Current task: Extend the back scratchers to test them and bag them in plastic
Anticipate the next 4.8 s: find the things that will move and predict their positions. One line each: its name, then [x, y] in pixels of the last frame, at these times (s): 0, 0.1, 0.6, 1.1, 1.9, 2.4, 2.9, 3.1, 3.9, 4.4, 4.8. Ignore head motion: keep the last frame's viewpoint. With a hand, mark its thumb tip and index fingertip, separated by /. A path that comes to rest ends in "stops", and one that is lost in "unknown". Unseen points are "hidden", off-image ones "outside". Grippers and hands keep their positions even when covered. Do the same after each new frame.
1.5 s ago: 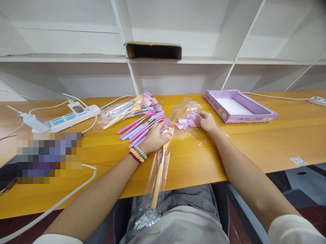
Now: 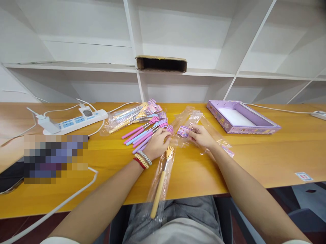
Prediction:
pink and purple label card: [184, 131] [184, 131] [176, 132] [176, 131] [178, 132] [177, 133] [177, 134] [178, 134] [176, 135] [177, 136] [176, 139]
left hand: [169, 138]/[172, 136] [169, 139]/[172, 136] [173, 137]/[172, 141] [174, 139]/[174, 140] [173, 141]/[175, 138] [173, 141]/[175, 136] [170, 141]/[174, 131] [170, 140]/[174, 130] [171, 140]/[174, 131] [172, 139]/[176, 128] [172, 139]/[177, 132]
right hand: [186, 131]/[187, 134] [186, 131]/[187, 134] [178, 134]/[176, 135] [178, 133]/[179, 136] [178, 135]/[181, 137] [179, 133]/[182, 140] [179, 135]/[182, 139] [179, 134]/[182, 138] [180, 134]/[181, 139] [179, 131]/[181, 132] [178, 134]/[182, 132]

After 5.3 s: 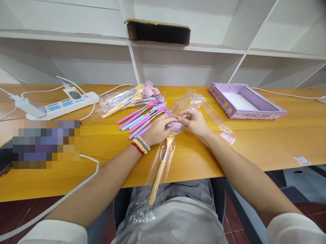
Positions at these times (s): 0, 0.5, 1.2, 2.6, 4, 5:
yellow back scratcher in clear bag: [161, 167] [161, 167] [160, 166] [160, 166] [170, 132] [185, 109]
pink and purple label card: [175, 126] [175, 127] [175, 126] [175, 123] [186, 105] [207, 97]
left hand: [173, 128]/[178, 122] [174, 128]/[179, 124] [170, 125]/[172, 118] [173, 125]/[171, 122] [174, 137]/[171, 135] [172, 120]/[172, 119]
right hand: [177, 119]/[179, 116] [177, 119]/[179, 117] [178, 119]/[177, 118] [172, 128]/[174, 123] [188, 111]/[193, 104] [182, 110]/[183, 116]

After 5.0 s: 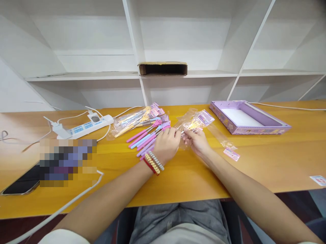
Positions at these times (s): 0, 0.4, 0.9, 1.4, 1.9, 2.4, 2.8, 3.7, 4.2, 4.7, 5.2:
yellow back scratcher in clear bag: [182, 134] [171, 114] [145, 114] [132, 125] stops
pink and purple label card: [206, 117] [188, 110] [157, 107] stops
pink telescopic back scratcher: [145, 131] [145, 131] [145, 131] [145, 131] [147, 130] [149, 129] [156, 123] [185, 131] [189, 121] [191, 123] [183, 131]
left hand: [176, 138]/[176, 137] [160, 119]/[158, 120] [138, 116]/[137, 117] [142, 121]/[140, 117] [146, 122]/[146, 122] [145, 131]/[146, 133] [152, 127]/[153, 126] [176, 138]/[175, 134] [141, 125]/[142, 125] [142, 125]/[142, 124] [174, 137]/[172, 137]
right hand: [184, 129]/[185, 134] [188, 124]/[187, 127] [184, 129]/[183, 131] [179, 134]/[181, 137] [180, 137]/[182, 138] [183, 136]/[185, 136] [184, 134]/[186, 135] [192, 123]/[192, 128] [234, 114]/[234, 117] [236, 117]/[236, 121] [191, 125]/[190, 129]

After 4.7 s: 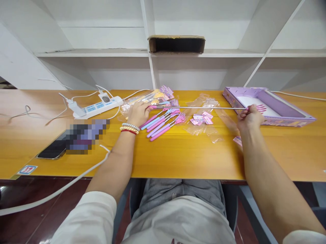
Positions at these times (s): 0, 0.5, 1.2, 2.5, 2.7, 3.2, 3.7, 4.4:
pink telescopic back scratcher: [201, 108] [193, 115] [194, 111] [193, 106] [192, 110] [189, 114] [191, 116] [200, 107]
left hand: [151, 107]/[151, 107] [183, 120]/[181, 121] [176, 116]/[173, 119] [156, 109]/[157, 109] [172, 113]/[172, 112] [175, 117]/[172, 118] [189, 120]/[186, 124] [167, 113]/[169, 113]
right hand: [252, 104]/[251, 108] [203, 109]/[200, 113] [215, 102]/[211, 107] [242, 95]/[236, 103] [219, 101]/[213, 106] [209, 106]/[203, 110] [198, 110]/[192, 115] [238, 97]/[232, 104]

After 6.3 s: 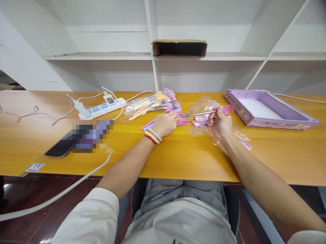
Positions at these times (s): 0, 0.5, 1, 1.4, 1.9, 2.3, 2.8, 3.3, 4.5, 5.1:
pink telescopic back scratcher: [198, 114] [194, 120] [214, 116] [223, 115] [216, 121] [208, 119] [204, 119] [199, 117] [239, 118] [237, 120]
long clear plastic bag: [235, 129] [235, 129] [235, 129] [235, 129] [235, 129] [235, 129] [235, 129] [235, 129] [235, 129] [230, 109]
left hand: [181, 119]/[176, 121] [192, 123]/[187, 127] [188, 123]/[186, 111] [180, 123]/[178, 122] [184, 129]/[183, 125] [199, 138]/[193, 140] [192, 127]/[188, 129] [189, 125]/[186, 126] [191, 139]/[191, 133] [191, 138]/[191, 133]
right hand: [220, 105]/[213, 110] [205, 112]/[199, 116] [217, 105]/[216, 111] [223, 103]/[223, 110] [223, 101]/[213, 105] [217, 104]/[209, 108] [216, 106]/[212, 112] [213, 105]/[207, 111] [228, 124]/[232, 125] [224, 126]/[232, 126]

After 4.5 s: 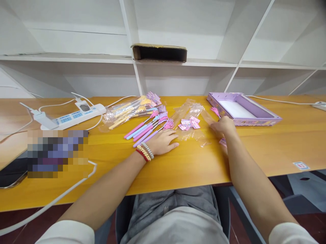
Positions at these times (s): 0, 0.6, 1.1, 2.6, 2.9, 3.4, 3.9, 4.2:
pink telescopic back scratcher: [221, 119] [220, 121] [209, 116] [190, 131] [189, 127] [189, 126] [187, 126] [186, 126]
long clear plastic bag: [209, 120] [209, 114] [193, 89] [164, 123] [156, 117] [150, 115] [151, 116] [152, 116]
left hand: [178, 144]/[179, 137] [178, 144]/[178, 137] [179, 130]/[178, 126] [173, 122]/[177, 127] [168, 120]/[168, 124] [161, 115]/[163, 118] [165, 117]/[165, 121] [167, 118]/[168, 121]
right hand: [212, 126]/[216, 126] [209, 128]/[216, 127] [200, 116]/[204, 119] [183, 131]/[182, 134] [184, 128]/[184, 127] [186, 123]/[189, 129] stops

